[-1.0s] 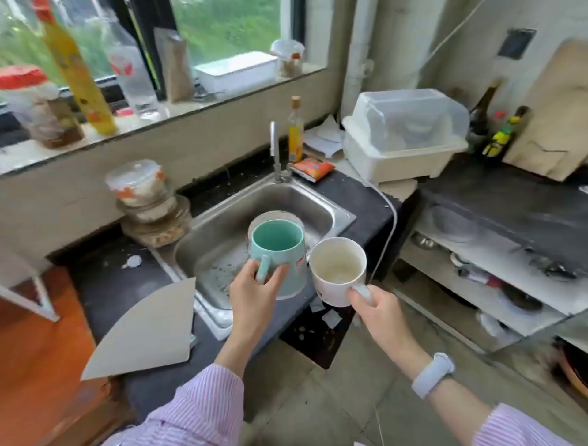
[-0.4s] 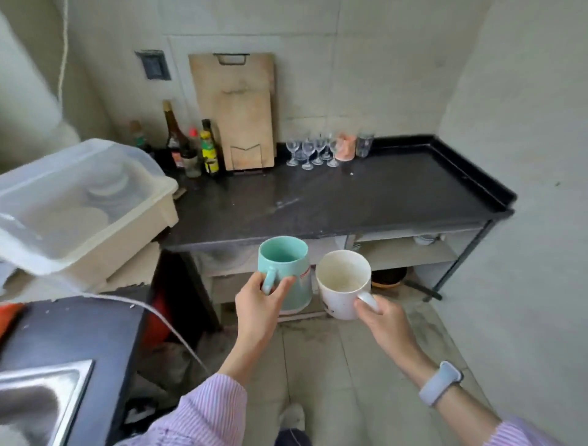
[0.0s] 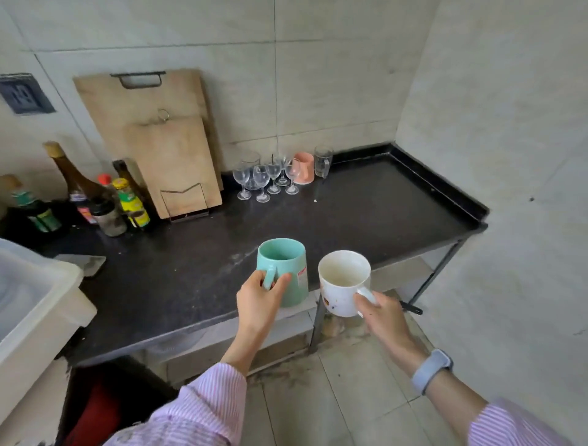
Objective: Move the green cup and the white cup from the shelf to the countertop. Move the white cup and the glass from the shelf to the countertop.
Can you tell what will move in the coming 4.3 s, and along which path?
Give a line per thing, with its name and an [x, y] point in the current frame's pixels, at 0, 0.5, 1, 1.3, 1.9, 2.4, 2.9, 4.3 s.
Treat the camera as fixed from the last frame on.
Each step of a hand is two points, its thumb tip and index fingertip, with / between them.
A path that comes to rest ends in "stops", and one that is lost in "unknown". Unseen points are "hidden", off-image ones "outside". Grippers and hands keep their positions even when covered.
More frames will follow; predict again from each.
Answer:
mint green mug: [283, 269] [313, 201] [319, 177] stops
white mug with small print: [345, 281] [349, 200] [347, 174] stops
left hand: [287, 272]/[279, 284] [318, 196]/[311, 208] [324, 181]/[318, 186] [325, 180]/[320, 187] [324, 184]/[315, 185] [259, 206]/[247, 197] outside unknown
right hand: [355, 293]/[363, 310] [354, 203]/[352, 209] [350, 178]/[352, 185] [347, 175]/[348, 183] [350, 179]/[352, 180] [287, 195]/[279, 193] outside unknown

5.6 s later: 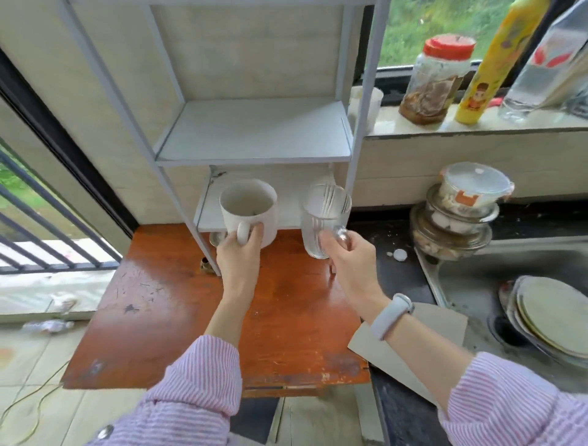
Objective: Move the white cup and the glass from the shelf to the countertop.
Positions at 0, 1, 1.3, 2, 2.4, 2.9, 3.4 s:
plain white mug: [249, 212] outside hidden hidden hidden hidden hidden
left hand: [259, 221]/[261, 235] outside unknown

